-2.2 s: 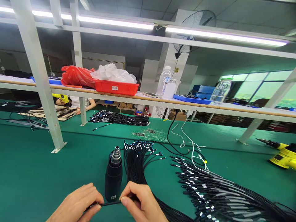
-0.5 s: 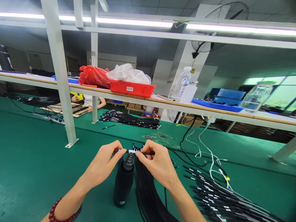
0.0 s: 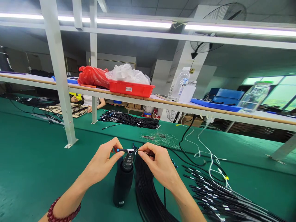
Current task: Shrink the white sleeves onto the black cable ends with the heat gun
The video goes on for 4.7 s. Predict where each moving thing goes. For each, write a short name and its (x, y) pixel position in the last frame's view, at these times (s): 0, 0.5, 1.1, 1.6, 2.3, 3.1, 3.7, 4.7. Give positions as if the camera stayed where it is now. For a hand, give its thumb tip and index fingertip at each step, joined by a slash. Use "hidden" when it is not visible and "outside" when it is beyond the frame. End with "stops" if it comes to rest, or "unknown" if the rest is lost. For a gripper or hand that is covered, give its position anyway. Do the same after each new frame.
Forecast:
left hand: (124, 149)/(121, 154) (124, 145)/(118, 157) (124, 146)/(121, 154) (125, 147)/(121, 154) (122, 143)/(117, 159) (122, 144)/(116, 159) (122, 144)/(113, 159) (122, 145)/(116, 160)
right hand: (140, 150)/(139, 155) (140, 151)/(138, 156) (141, 150)/(140, 157) (141, 152)/(139, 154) (142, 151)/(141, 157) (142, 151)/(142, 160) stops

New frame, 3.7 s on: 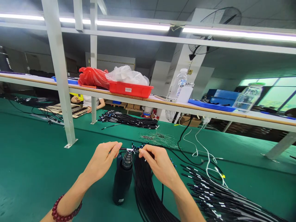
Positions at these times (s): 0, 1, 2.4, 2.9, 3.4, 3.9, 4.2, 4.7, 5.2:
left hand: (122, 142)/(114, 157) (122, 144)/(116, 157) (123, 146)/(121, 150) (121, 147)/(121, 150) (122, 147)/(122, 148) (123, 147)/(125, 149) (123, 147)/(124, 147) stops

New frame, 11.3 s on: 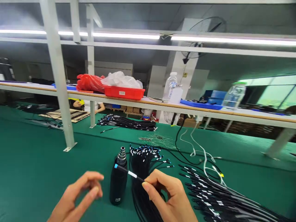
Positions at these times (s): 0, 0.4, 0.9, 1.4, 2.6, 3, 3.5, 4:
black cable with white sleeve and blue tip: (133, 175) (116, 169) (119, 153) (120, 145) (121, 144) (122, 145) (123, 146) (122, 148)
right hand: (144, 179)/(149, 195) (128, 171)/(134, 185) (128, 151)/(128, 160) (129, 144)/(129, 150) (130, 142)/(130, 147) (130, 143)/(130, 148) (131, 145)/(130, 149) (131, 146)/(133, 156)

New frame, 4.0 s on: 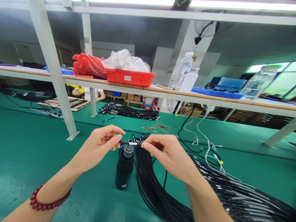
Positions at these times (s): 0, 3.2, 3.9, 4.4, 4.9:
taped bundle of black cables: (155, 194) outside outside outside outside
right hand: (143, 142)/(145, 153) outside outside unknown

